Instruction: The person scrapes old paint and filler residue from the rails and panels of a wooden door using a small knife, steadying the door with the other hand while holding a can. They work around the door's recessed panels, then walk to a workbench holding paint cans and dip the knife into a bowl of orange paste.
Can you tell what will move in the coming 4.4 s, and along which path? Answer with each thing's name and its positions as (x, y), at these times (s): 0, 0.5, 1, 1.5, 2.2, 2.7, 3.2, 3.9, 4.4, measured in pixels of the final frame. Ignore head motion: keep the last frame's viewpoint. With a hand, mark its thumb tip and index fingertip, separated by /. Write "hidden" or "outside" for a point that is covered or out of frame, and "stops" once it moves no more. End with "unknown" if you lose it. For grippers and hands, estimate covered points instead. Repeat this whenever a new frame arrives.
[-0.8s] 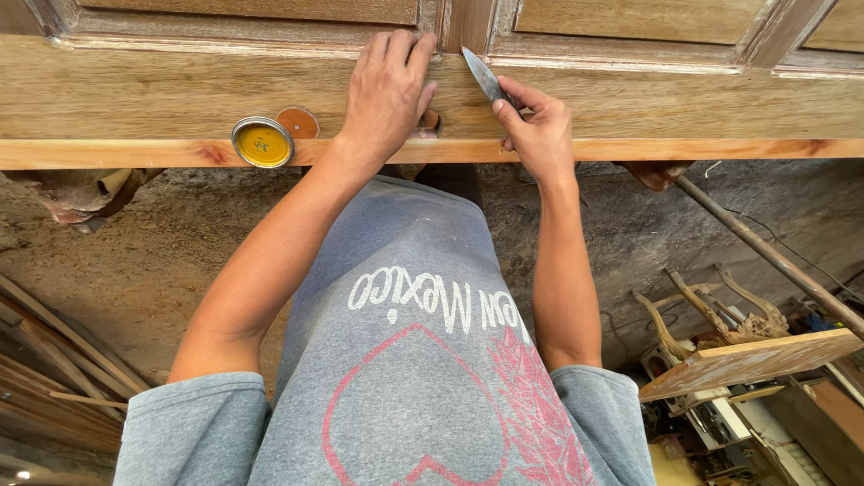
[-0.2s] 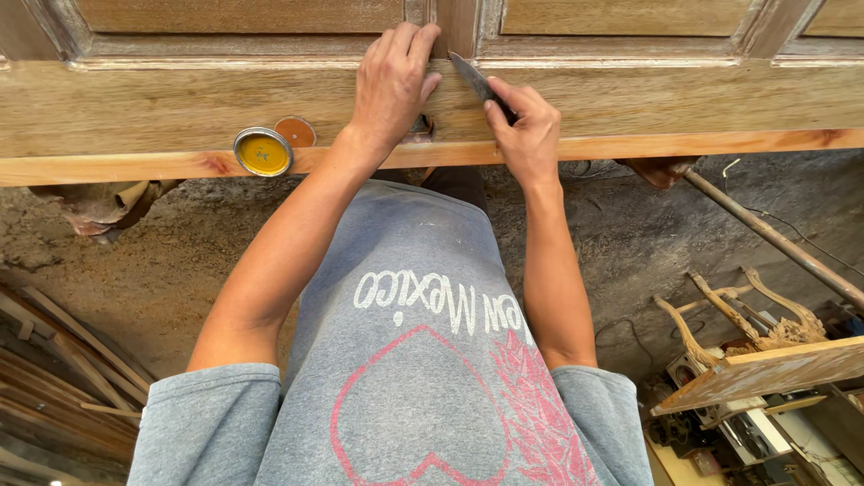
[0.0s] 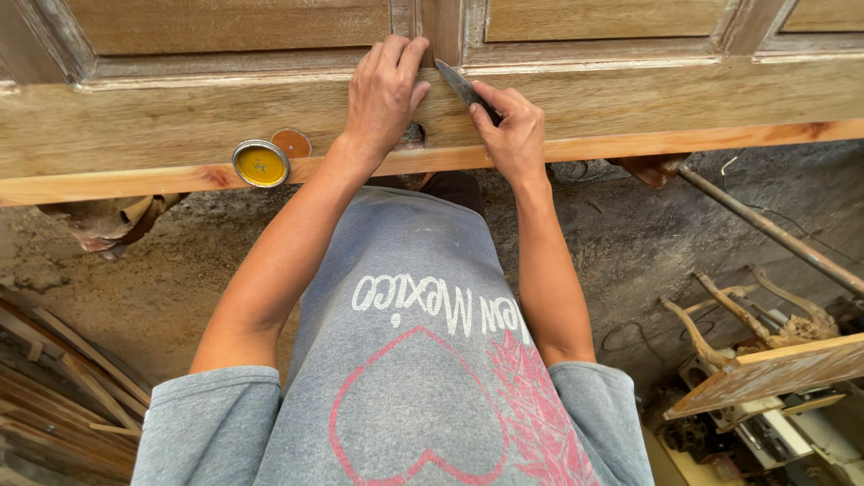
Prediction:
small knife with dark handle: (466, 90) (456, 82) (534, 148) (505, 264) (568, 300) (693, 263) (810, 216) outside outside
left hand: (423, 89)/(423, 43) (420, 60)/(429, 42) (436, 39)/(435, 36) (519, 244)/(510, 229) (675, 157)/(700, 140) (794, 129)/(831, 103) outside outside outside
right hand: (475, 108)/(479, 84) (459, 99)/(464, 73) (529, 161)/(538, 143) (506, 260)/(507, 257) (568, 300)/(564, 297) (693, 263)/(684, 261) (817, 213)/(800, 213) outside outside

